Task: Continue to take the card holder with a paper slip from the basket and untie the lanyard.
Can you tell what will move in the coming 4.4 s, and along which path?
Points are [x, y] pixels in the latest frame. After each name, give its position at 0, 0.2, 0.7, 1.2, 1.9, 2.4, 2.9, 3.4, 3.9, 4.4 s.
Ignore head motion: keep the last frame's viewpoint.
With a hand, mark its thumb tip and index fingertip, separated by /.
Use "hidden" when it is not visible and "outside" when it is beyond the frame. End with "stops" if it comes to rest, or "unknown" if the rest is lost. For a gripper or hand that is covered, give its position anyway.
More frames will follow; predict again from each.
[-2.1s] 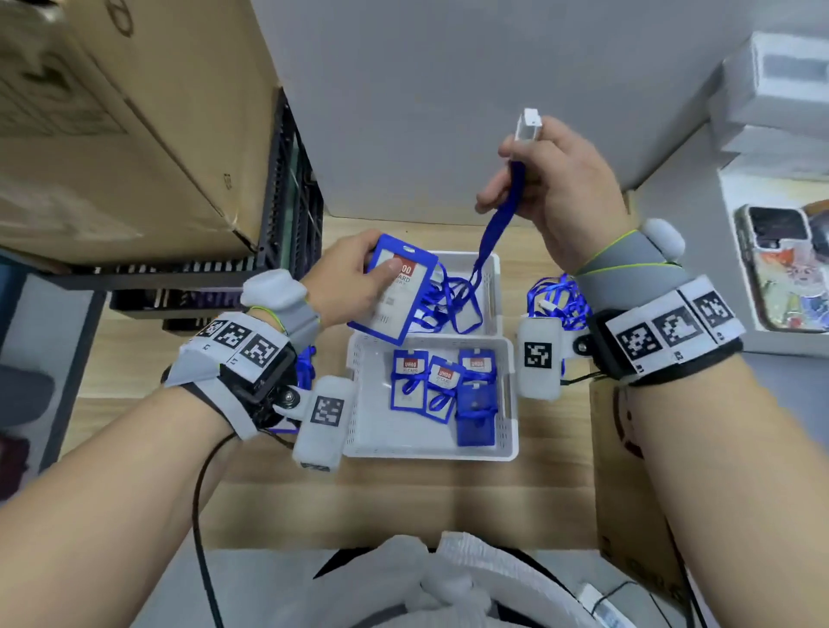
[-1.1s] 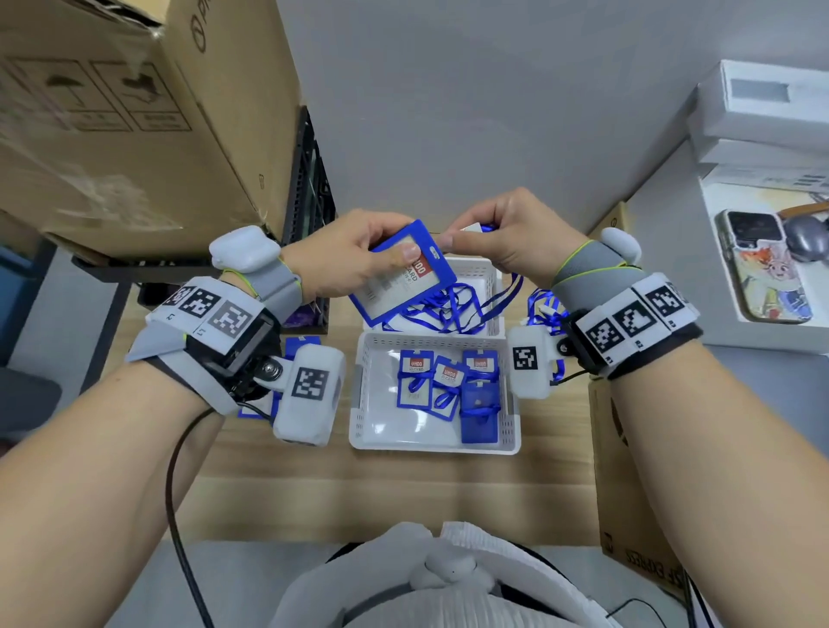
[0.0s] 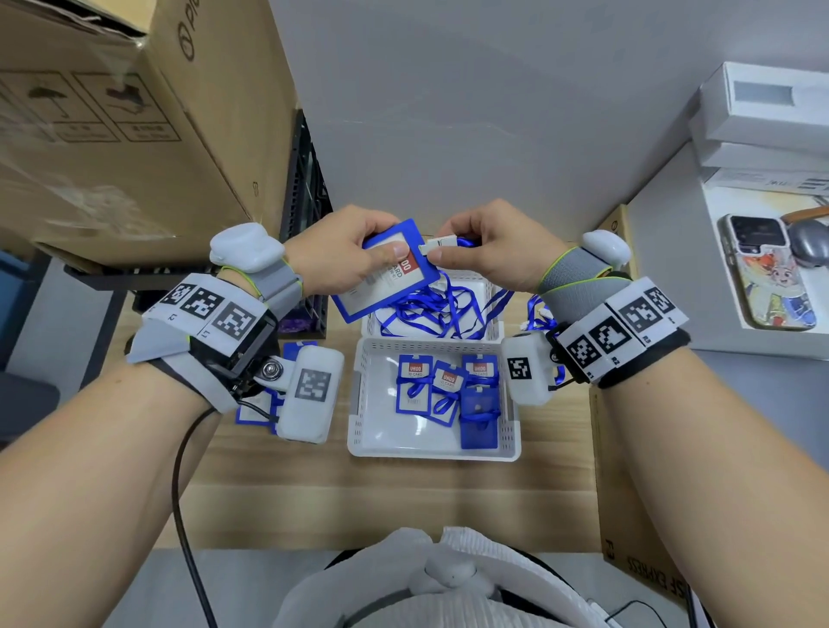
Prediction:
blue card holder with paper slip: [385, 271] [384, 272] [383, 279] [382, 279] [378, 288] [383, 291] [399, 270] [402, 255] [396, 221] [376, 242]
blue lanyard with white clip: [496, 298] [496, 296] [492, 298] [483, 300] [488, 291] [473, 289] [484, 288] [483, 281] [420, 278] [466, 312]
left hand: [409, 244]/[412, 252] [409, 246]/[411, 255] [414, 255]/[415, 257] [415, 254]/[415, 261] [431, 271]/[411, 272] [434, 270]/[425, 271] [415, 258]/[410, 263] [409, 228]/[414, 249] [401, 211]/[407, 207] [385, 239]/[383, 227]
right hand: [427, 252]/[436, 259] [429, 254]/[443, 264] [432, 261]/[442, 275] [432, 256]/[435, 269] [438, 228]/[440, 239] [426, 249]/[436, 258] [439, 237]/[440, 248] [444, 207]/[451, 219] [410, 264]/[410, 299] [419, 261]/[427, 296]

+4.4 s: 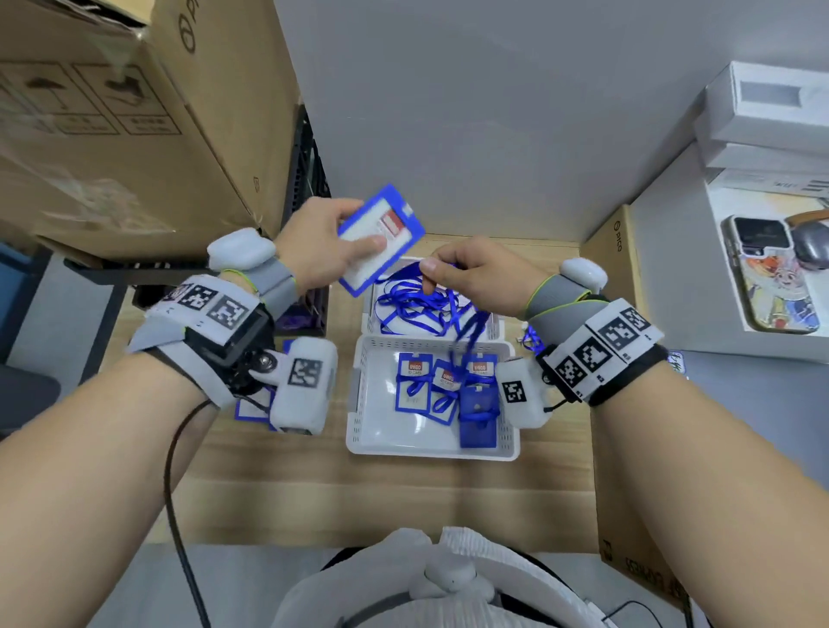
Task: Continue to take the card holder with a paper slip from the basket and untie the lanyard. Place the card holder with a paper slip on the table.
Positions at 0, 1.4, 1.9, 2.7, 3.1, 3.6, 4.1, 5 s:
blue card holder with paper slip: [377, 240] [420, 238] [392, 233] [414, 233] [410, 238] [394, 249] [373, 298] [285, 405]
blue lanyard with white clip: [466, 311] [413, 238] [391, 226] [412, 220] [421, 226] [405, 244] [378, 296] [285, 402]
left hand: [385, 236]/[384, 224] [428, 243]/[398, 230] [386, 232]/[370, 226] [417, 228]/[403, 229] [410, 234]/[394, 228] [415, 244]/[378, 236] [371, 289]/[365, 287] [277, 432]/[276, 422]
right hand: [419, 259]/[428, 294] [437, 236]/[435, 252] [395, 254]/[405, 272] [408, 249]/[427, 244] [413, 236]/[432, 235] [425, 245]/[408, 239] [394, 275]/[397, 261] [346, 354]/[349, 353]

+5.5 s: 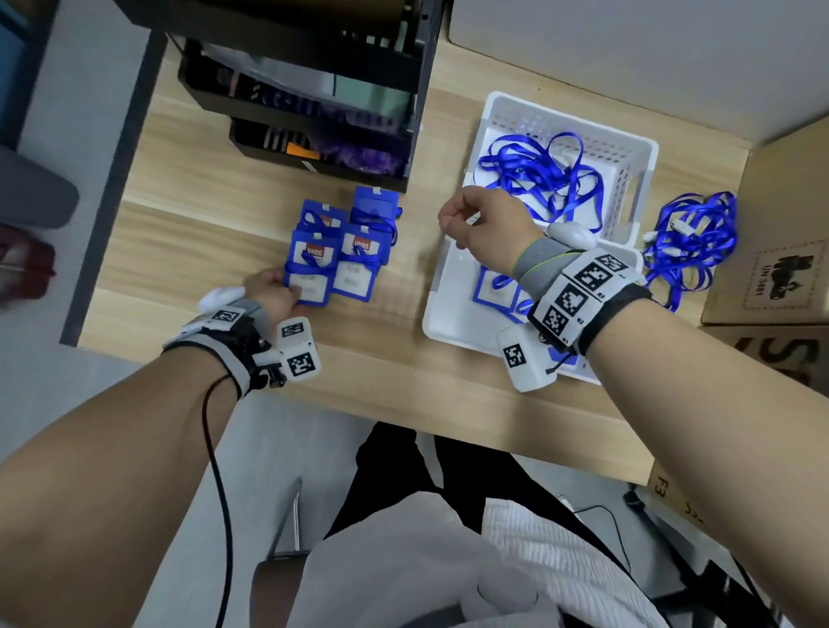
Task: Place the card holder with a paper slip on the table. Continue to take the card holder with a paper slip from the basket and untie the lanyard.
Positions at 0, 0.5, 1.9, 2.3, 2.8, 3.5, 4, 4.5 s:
blue card holder with paper slip: [499, 285] [499, 285] [462, 305] [493, 268] [656, 123] [679, 108] [672, 104] [637, 167]
blue lanyard with white clip: [501, 280] [501, 280] [464, 305] [497, 271] [661, 126] [710, 74] [704, 68] [668, 127]
left hand: [298, 286]/[292, 278] [333, 258]/[312, 229] [462, 274]/[476, 272] [505, 248]/[490, 229] [674, 74]/[676, 95] [714, 100]/[726, 78] [704, 87]/[699, 68] [645, 158]/[663, 123]
right hand: [449, 219]/[443, 222] [469, 223]/[464, 228] [469, 279]/[482, 270] [520, 242]/[519, 237] [664, 144]/[703, 110] [726, 107]/[741, 102] [725, 112]/[743, 97] [820, 120]/outside

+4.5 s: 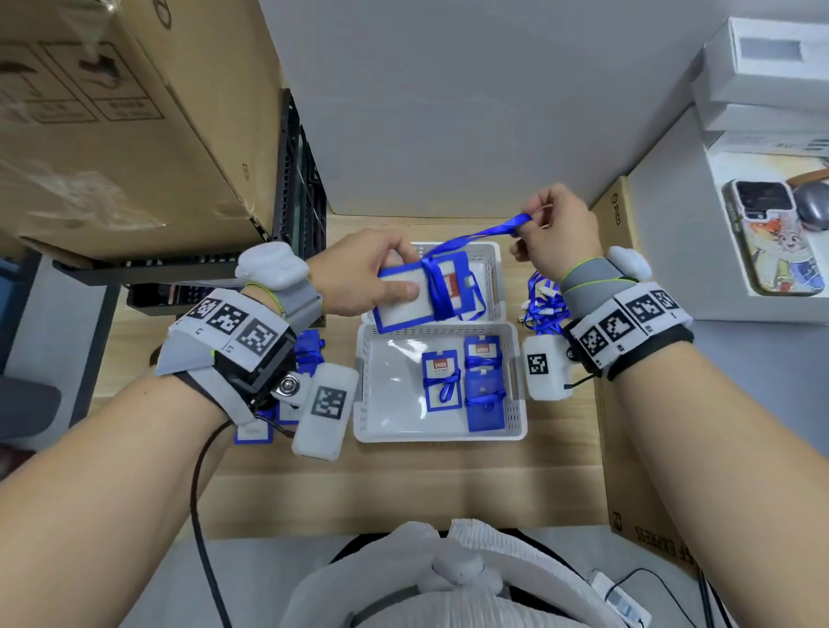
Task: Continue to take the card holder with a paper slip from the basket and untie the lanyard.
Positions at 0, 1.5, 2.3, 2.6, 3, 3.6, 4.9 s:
blue card holder with paper slip: [424, 291] [379, 276] [377, 275] [370, 295] [372, 301] [368, 315] [399, 323]
blue lanyard with white clip: [456, 253] [498, 317] [499, 322] [505, 322] [507, 323] [530, 304] [534, 279]
left hand: [418, 288]/[419, 268] [409, 267]/[392, 269] [421, 274]/[396, 275] [419, 286]/[403, 280] [421, 289]/[419, 237] [410, 297]/[407, 274] [418, 307]/[414, 288]
right hand: [532, 231]/[525, 216] [431, 255]/[436, 281] [424, 235]/[438, 276] [431, 236]/[444, 270] [423, 239]/[428, 266] [458, 239]/[494, 258] [538, 291]/[554, 295]

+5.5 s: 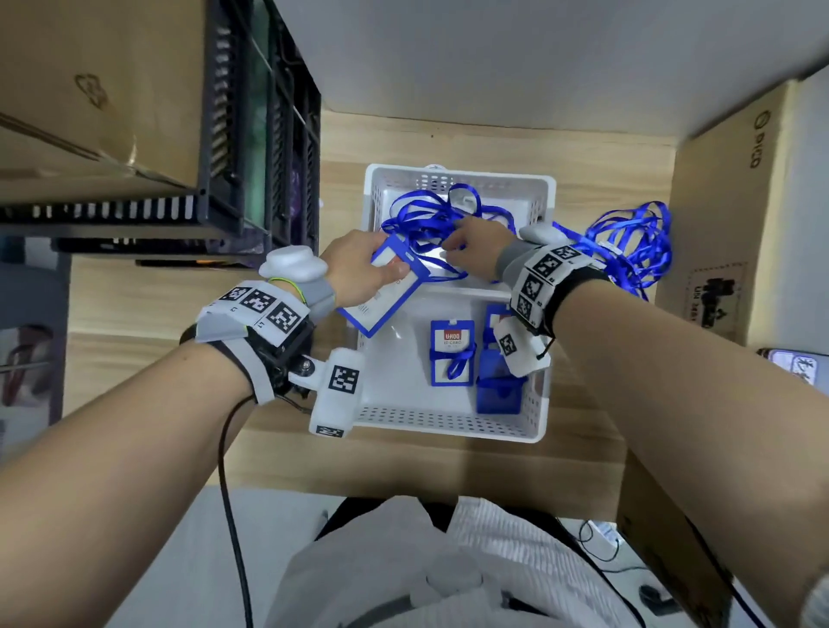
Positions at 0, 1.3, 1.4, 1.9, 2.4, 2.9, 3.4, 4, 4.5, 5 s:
blue card holder with paper slip: [382, 285] [469, 324] [471, 335] [423, 286] [363, 276] [366, 312] [363, 304] [367, 312] [363, 324] [357, 302]
blue lanyard with white clip: [443, 233] [462, 202] [455, 193] [493, 349] [508, 311] [528, 337] [530, 334] [537, 341] [534, 344] [513, 341]
left hand: [407, 262]/[400, 268] [504, 311]/[497, 298] [490, 300]/[499, 301] [411, 237]/[445, 233] [368, 219]/[391, 219] [404, 274]/[418, 263] [406, 267]/[418, 252] [407, 281]/[426, 273] [410, 293]/[434, 281] [402, 259]/[414, 263]
right hand: [453, 251]/[448, 254] [472, 108]/[455, 107] [489, 129]/[474, 106] [436, 276]/[400, 250] [473, 198]/[472, 233] [435, 197]/[457, 245] [435, 226]/[451, 236] [438, 249]/[445, 252] [431, 252]/[439, 264] [398, 269]/[401, 241]

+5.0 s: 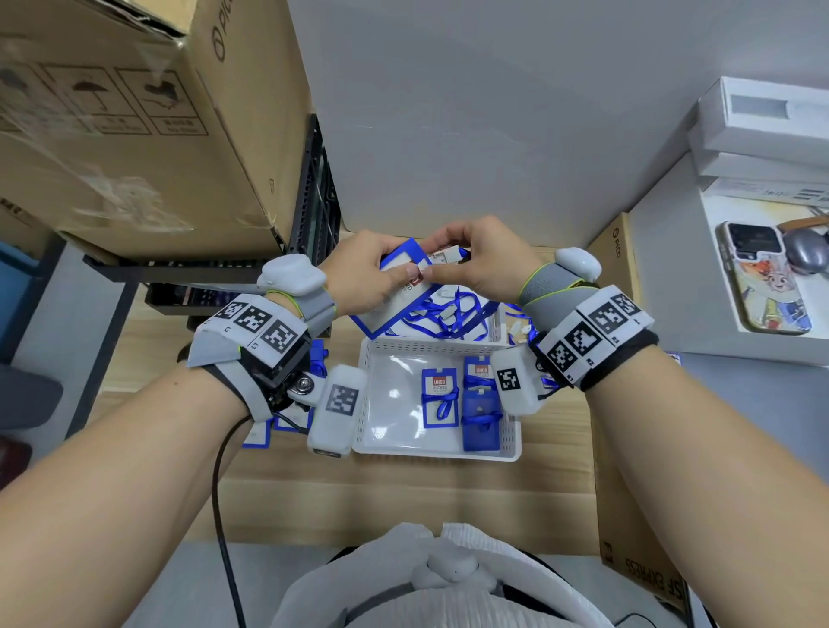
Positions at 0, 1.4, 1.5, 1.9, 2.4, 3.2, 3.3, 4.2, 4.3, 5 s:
blue card holder with paper slip: [395, 289] [403, 291] [401, 289] [406, 242] [385, 222] [385, 223] [383, 228] [384, 234] [381, 238] [378, 245]
blue lanyard with white clip: [483, 308] [483, 317] [478, 323] [448, 283] [446, 305] [476, 224] [465, 244] [422, 313] [434, 307] [449, 320]
left hand: [421, 264]/[428, 264] [424, 271]/[420, 279] [419, 270]/[415, 278] [408, 215]/[426, 224] [380, 196]/[397, 199] [388, 190]/[406, 204] [388, 194]/[407, 209] [383, 197]/[398, 204] [380, 204]/[393, 211] [382, 256]/[368, 224]
right hand: [419, 267]/[420, 256] [443, 261]/[443, 266] [440, 260]/[445, 268] [437, 232]/[427, 254] [427, 256]/[418, 280] [467, 209]/[459, 204] [453, 234]/[449, 204] [405, 272]/[406, 300] [410, 265]/[412, 294] [407, 268]/[422, 297]

